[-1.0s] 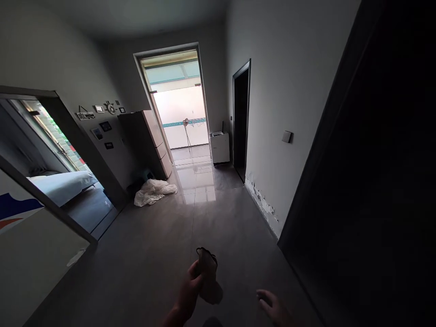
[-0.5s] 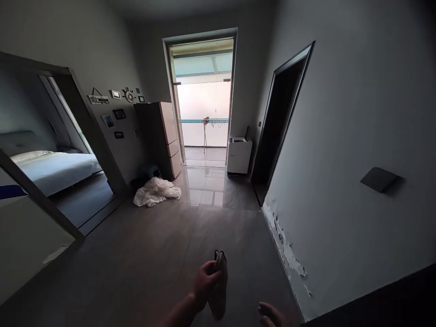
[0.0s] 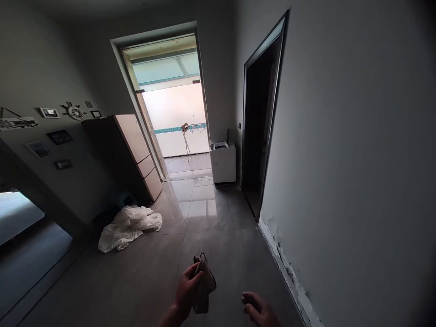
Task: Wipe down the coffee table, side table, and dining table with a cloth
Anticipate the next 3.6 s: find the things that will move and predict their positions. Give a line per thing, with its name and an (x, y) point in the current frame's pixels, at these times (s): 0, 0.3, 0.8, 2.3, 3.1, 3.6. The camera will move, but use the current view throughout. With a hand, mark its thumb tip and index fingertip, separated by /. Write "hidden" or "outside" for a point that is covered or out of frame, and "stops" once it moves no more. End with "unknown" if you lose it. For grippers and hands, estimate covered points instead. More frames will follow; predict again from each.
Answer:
gray cloth with dark trim: (202, 284) (213, 227) (220, 172) (256, 156) (247, 155) (235, 147)
dark washing machine lid: (228, 136) (228, 136) (228, 136) (233, 132) (224, 145) (223, 145)
left hand: (203, 271)/(203, 265) (207, 220)/(208, 219) (223, 173)/(221, 175) (235, 131)/(234, 131) (220, 146)/(219, 147) (227, 154)/(229, 154)
right hand: (242, 288)/(239, 284) (226, 221)/(224, 220) (228, 174)/(227, 178) (257, 153)/(258, 157) (248, 152)/(250, 155) (237, 146)/(237, 147)

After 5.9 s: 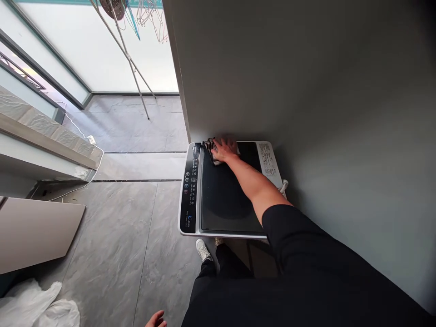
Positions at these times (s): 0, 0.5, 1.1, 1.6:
gray cloth with dark trim: (219, 150) (229, 212) (314, 289) outside
left hand: (166, 319)/(168, 314) (178, 278)/(177, 271) (202, 292)/(201, 278) outside
right hand: (214, 151)/(217, 141) (229, 229)/(226, 213) (338, 300)/(310, 286) unknown

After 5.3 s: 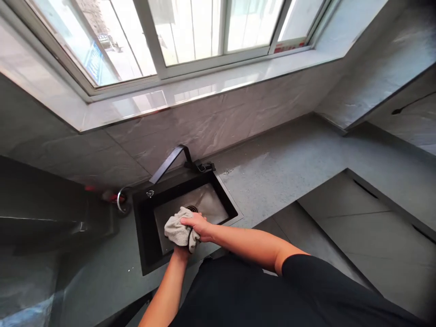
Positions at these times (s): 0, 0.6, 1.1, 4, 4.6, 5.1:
gray cloth with dark trim: (181, 229) (158, 221) (165, 208) (169, 201) (161, 198) (167, 195)
black faucet handle: (207, 167) (202, 167) (192, 161) (206, 166) stops
left hand: (180, 216)/(188, 210) (159, 215)/(160, 210) (157, 198)/(163, 196) (160, 188)/(162, 193) (161, 193)/(159, 192) (154, 187)/(159, 186)
right hand: (181, 219)/(180, 216) (198, 170)/(198, 171) (196, 163)/(195, 162) (170, 199)/(173, 197) (176, 198)/(175, 189) (175, 194)/(172, 200)

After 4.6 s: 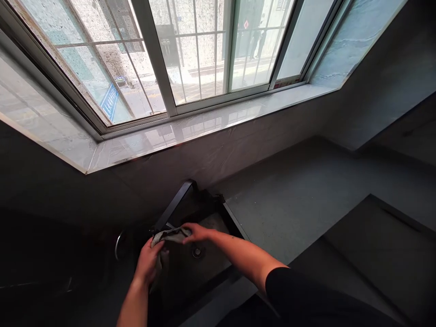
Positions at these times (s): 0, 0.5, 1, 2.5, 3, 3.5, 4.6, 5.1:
gray cloth with dark trim: (167, 243) (174, 238) (178, 232) (176, 237) (177, 235) (177, 238) (179, 245) (186, 243)
left hand: (167, 240)/(165, 236) (159, 229)/(164, 227) (170, 225)/(178, 224) (165, 230)/(172, 228) (178, 228)/(176, 224) (169, 226)/(172, 228) (175, 230)/(177, 233) (185, 254)/(183, 241)
right hand: (183, 242)/(182, 229) (183, 234)/(179, 242) (179, 236)/(178, 227) (179, 223)/(180, 225) (171, 224)/(170, 229) (170, 225)/(173, 229) (172, 229)/(174, 235) (187, 241)/(184, 231)

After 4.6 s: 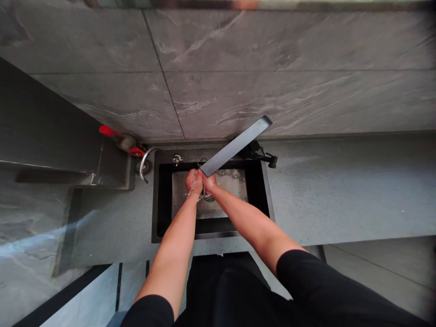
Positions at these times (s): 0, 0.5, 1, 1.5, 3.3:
gray cloth with dark trim: (202, 186) (217, 192) (237, 193) (245, 201) (214, 201)
left hand: (202, 170)/(203, 174) (212, 200)/(212, 187) (241, 192)/(238, 186) (243, 199)/(240, 188) (220, 196)/(209, 183)
right hand: (199, 168)/(200, 174) (221, 192)/(220, 180) (240, 206)/(239, 190) (251, 211)/(243, 190) (221, 232)/(210, 211)

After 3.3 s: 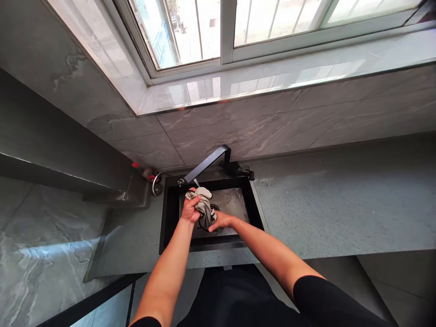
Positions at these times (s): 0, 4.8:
gray cloth with dark trim: (202, 206) (200, 195)
left hand: (202, 198)/(197, 192) (192, 194)/(189, 189)
right hand: (210, 233)/(203, 218) (209, 198)/(212, 197)

